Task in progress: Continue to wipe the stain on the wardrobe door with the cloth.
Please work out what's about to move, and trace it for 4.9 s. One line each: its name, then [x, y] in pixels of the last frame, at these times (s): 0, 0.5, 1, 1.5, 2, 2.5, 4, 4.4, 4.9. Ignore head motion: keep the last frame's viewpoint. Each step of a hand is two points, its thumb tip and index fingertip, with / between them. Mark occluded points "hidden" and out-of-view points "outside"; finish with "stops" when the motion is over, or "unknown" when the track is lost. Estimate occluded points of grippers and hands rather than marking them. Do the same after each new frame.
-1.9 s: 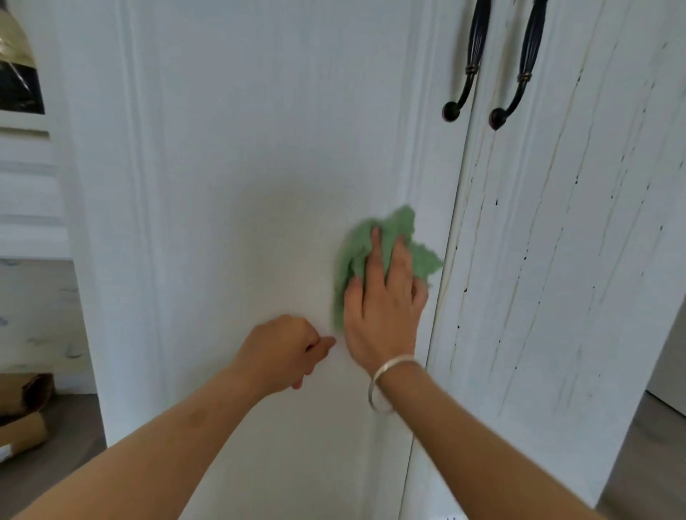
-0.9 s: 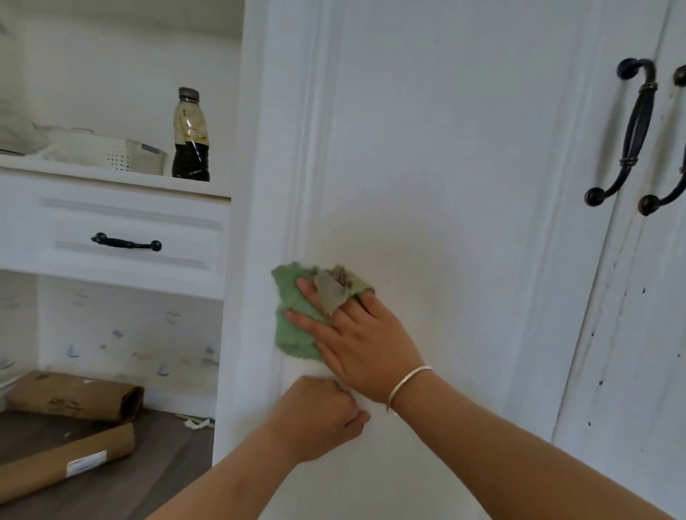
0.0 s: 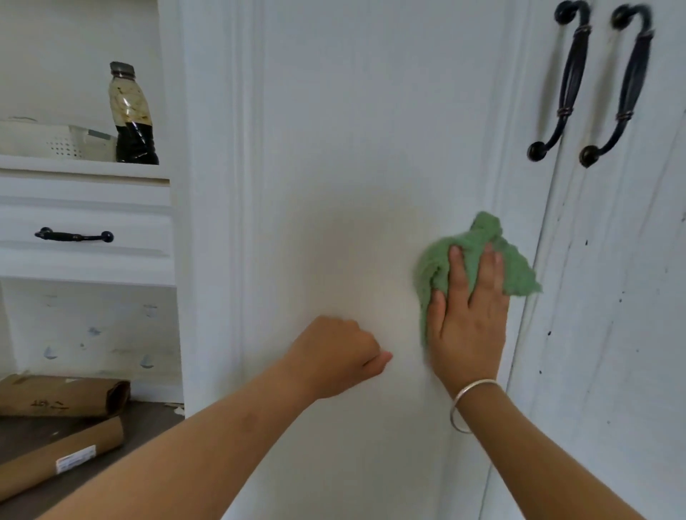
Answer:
green cleaning cloth: [474, 268] [590, 218] [589, 228] [589, 263] [662, 139] outside outside outside outside
left hand: [393, 347]/[356, 357] [521, 275]/[478, 282] [519, 264]/[490, 277] [518, 255]/[485, 274] [621, 186]/[574, 209] [597, 8]/outside outside outside outside
right hand: [443, 284]/[461, 245] [563, 231]/[593, 193] [558, 247]/[577, 203] [556, 278]/[585, 236] [619, 174]/[642, 127] [641, 35]/outside outside outside outside

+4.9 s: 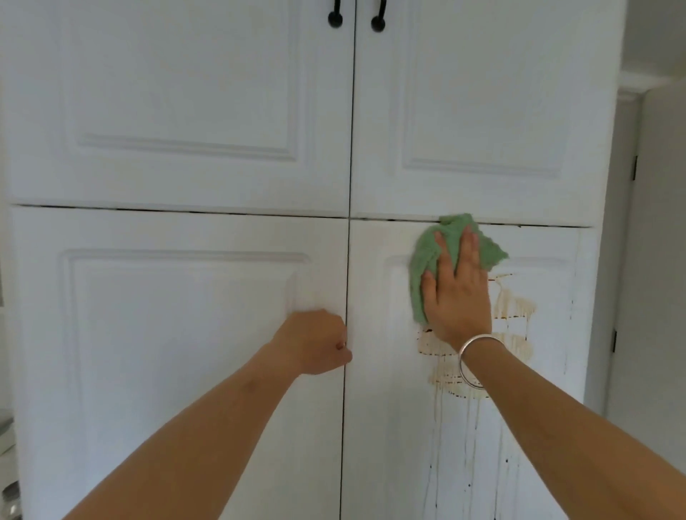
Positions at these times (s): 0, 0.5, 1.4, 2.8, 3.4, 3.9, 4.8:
green cleaning cloth: [450, 255] [391, 247] [460, 281] [416, 318] [472, 388] [503, 353] [480, 285]
left hand: [340, 342]/[323, 349] [362, 293]/[338, 304] [394, 279]/[375, 280] [397, 281]/[375, 285] stops
right hand: [431, 269]/[442, 231] [368, 269]/[372, 232] [429, 295]/[450, 261] [398, 341]/[397, 306] [471, 370]/[466, 356] [509, 328]/[503, 320] [488, 272]/[498, 268]

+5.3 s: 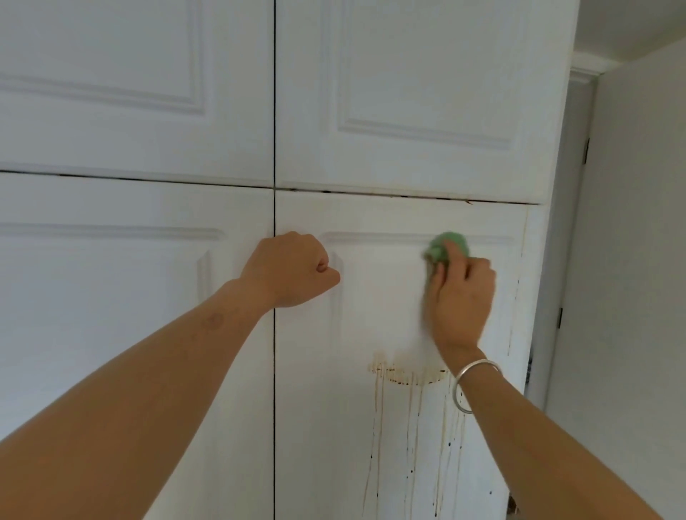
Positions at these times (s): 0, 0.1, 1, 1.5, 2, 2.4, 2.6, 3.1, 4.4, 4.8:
green cleaning cloth: [446, 253] [458, 255] [431, 216] [445, 203] [368, 197] [384, 198] [305, 192] [429, 202] [405, 226] [376, 359]
right hand: [440, 263]/[450, 243] [453, 266]/[460, 254] [439, 218]/[436, 199] [454, 217]/[437, 201] [369, 205]/[369, 204] [392, 204]/[374, 192] [305, 199]/[293, 190] [422, 223]/[423, 189] [392, 249]/[397, 212] [376, 378]/[360, 353]

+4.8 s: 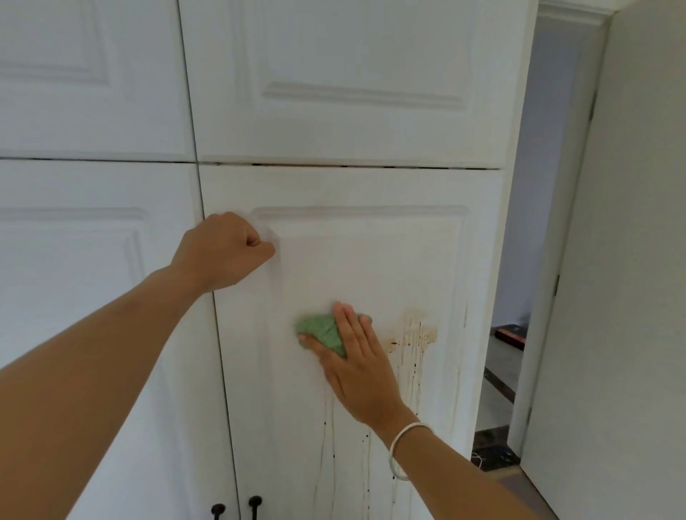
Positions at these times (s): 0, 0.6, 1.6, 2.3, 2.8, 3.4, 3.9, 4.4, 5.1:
green cleaning cloth: [325, 333] [463, 323] [389, 235] [336, 223] [301, 378] [298, 372] [277, 394] [278, 393] [267, 440]
left hand: [267, 241]/[239, 257] [265, 244]/[238, 262] [268, 242]/[242, 260] [265, 242]/[236, 255] [262, 241]/[237, 255] [305, 343]/[293, 321] [244, 361]/[254, 343] [196, 353]/[205, 335] [238, 384]/[268, 386]
right hand: [325, 352]/[306, 328] [432, 319]/[435, 301] [403, 252]/[401, 217] [355, 238]/[342, 209] [319, 384]/[294, 367] [300, 340]/[306, 331] [287, 341]/[275, 354] [314, 324]/[311, 340] [229, 351]/[233, 350]

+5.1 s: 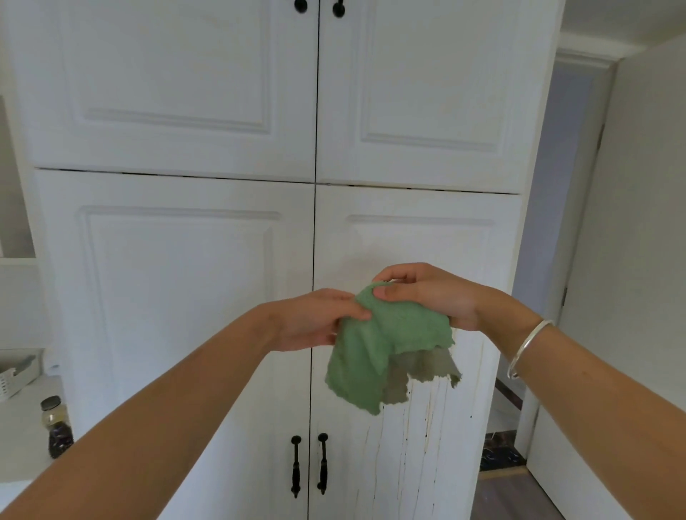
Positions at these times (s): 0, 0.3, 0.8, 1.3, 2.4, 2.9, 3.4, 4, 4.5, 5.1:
green cleaning cloth: [388, 345] [374, 349] [364, 333] [380, 345] [378, 277] [414, 275] [433, 345] [449, 347] [463, 250] [422, 312]
left hand: [371, 314]/[380, 321] [371, 281]/[379, 299] [372, 299]/[378, 298] [391, 302]/[372, 302] [354, 259]/[339, 273] [382, 265]/[368, 274] [395, 279]/[382, 282] [392, 279]/[381, 280] [395, 279]/[382, 283] [399, 278]/[381, 285]
right hand: [371, 293]/[367, 295] [406, 279]/[410, 296] [369, 318]/[365, 287] [389, 304]/[367, 315] [358, 282]/[359, 254] [401, 275]/[413, 250] [421, 347]/[431, 321] [438, 349]/[451, 326] [453, 253]/[467, 231] [406, 314]/[414, 286]

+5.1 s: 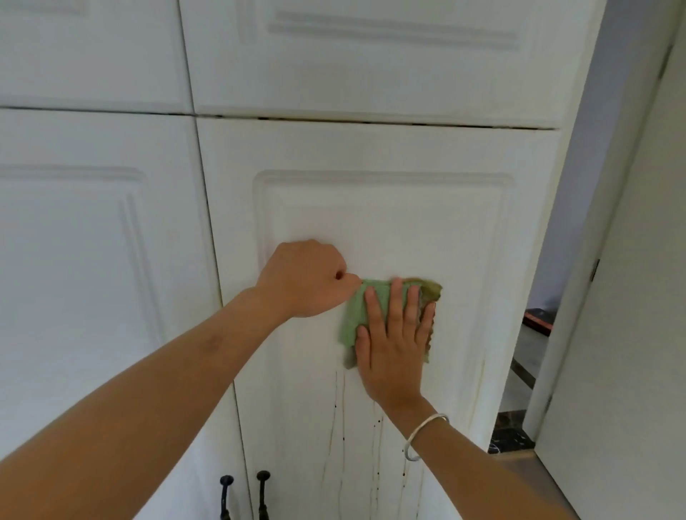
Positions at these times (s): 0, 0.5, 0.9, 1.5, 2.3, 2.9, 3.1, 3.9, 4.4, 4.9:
green cleaning cloth: [389, 318] [343, 384] [474, 351] [454, 412] [406, 375] [372, 407] [346, 436] [355, 484] [395, 474] [403, 461]
left hand: [351, 270]/[319, 283] [343, 266]/[312, 279] [343, 276]/[315, 287] [335, 339]/[310, 354] [317, 385]/[298, 401] [309, 384]/[301, 400] [306, 392]/[298, 407] [321, 455]/[306, 471] [318, 453]/[309, 474] [328, 452]/[312, 472]
right hand: [367, 320]/[378, 281] [331, 381]/[344, 347] [469, 353]/[503, 344] [452, 400]/[470, 408] [396, 374]/[433, 362] [349, 418]/[368, 387] [318, 442]/[330, 415] [333, 491]/[328, 468] [375, 473]/[386, 450] [381, 463]/[394, 439]

